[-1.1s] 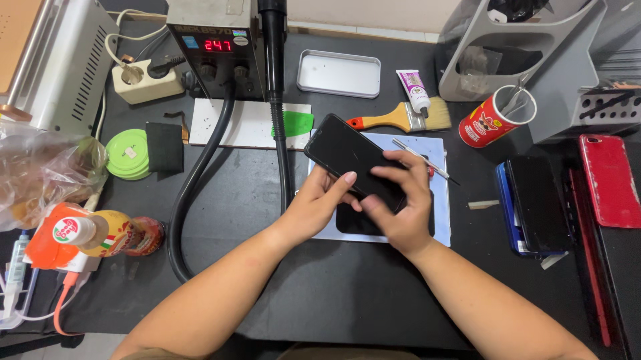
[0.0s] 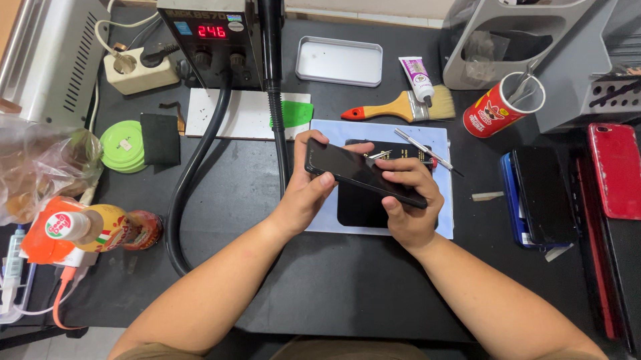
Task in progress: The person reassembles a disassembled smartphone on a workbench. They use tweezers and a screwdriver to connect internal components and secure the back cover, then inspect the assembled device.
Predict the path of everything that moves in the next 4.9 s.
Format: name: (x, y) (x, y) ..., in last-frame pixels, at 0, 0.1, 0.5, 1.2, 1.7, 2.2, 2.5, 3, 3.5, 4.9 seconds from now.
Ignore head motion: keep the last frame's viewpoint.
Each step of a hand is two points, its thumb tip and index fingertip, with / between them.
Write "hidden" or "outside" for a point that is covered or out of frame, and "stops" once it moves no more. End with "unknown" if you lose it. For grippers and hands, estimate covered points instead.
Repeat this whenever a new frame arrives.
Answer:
black smartphone: (365, 173) (367, 174) (365, 172) (370, 176) (369, 180) (369, 183) (369, 179) (362, 168) (382, 166) (483, 189)
left hand: (331, 173)/(327, 142) (315, 168)/(328, 142) (339, 167)/(337, 122) (352, 182)/(334, 158) (354, 186)/(334, 157) (357, 188)/(340, 142) (362, 183)/(359, 141) (348, 167)/(346, 140) (375, 184)/(361, 161) (382, 231)/(386, 214)
right hand: (381, 199)/(385, 174) (384, 199)/(389, 173) (381, 191)/(412, 163) (382, 192)/(415, 186) (383, 194)/(407, 189) (381, 200)/(405, 196) (380, 197)/(401, 194) (373, 193)/(395, 184) (362, 199)/(395, 153) (462, 208)/(485, 184)

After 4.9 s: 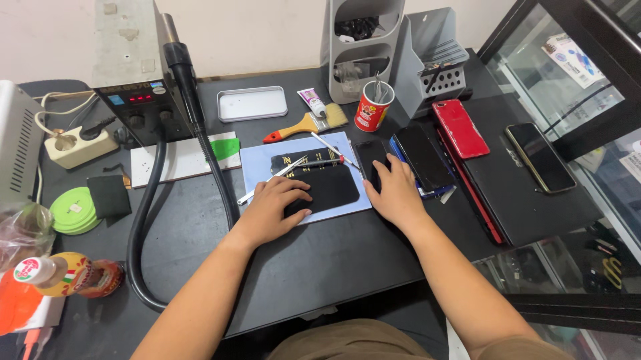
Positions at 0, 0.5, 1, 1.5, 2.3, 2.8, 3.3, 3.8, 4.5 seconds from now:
black smartphone with smudged glossy screen: (424, 156) (424, 156) (424, 156) (416, 150) (413, 139) (271, 159) (278, 172) (286, 169) (269, 174)
left hand: (307, 215)/(307, 202) (305, 211)/(306, 200) (306, 204)/(308, 195) (346, 197)/(347, 185) (338, 186)/(336, 172) (282, 171)/(264, 145) (267, 168)/(294, 156) (282, 169)/(288, 159) (274, 177)/(271, 165)
right hand: (366, 184)/(376, 161) (436, 152)/(453, 137) (444, 156)/(459, 144) (413, 175)/(426, 155) (441, 152)/(427, 148) (285, 191)/(284, 167) (296, 189)/(304, 166) (299, 186)/(309, 156) (285, 223)/(281, 184)

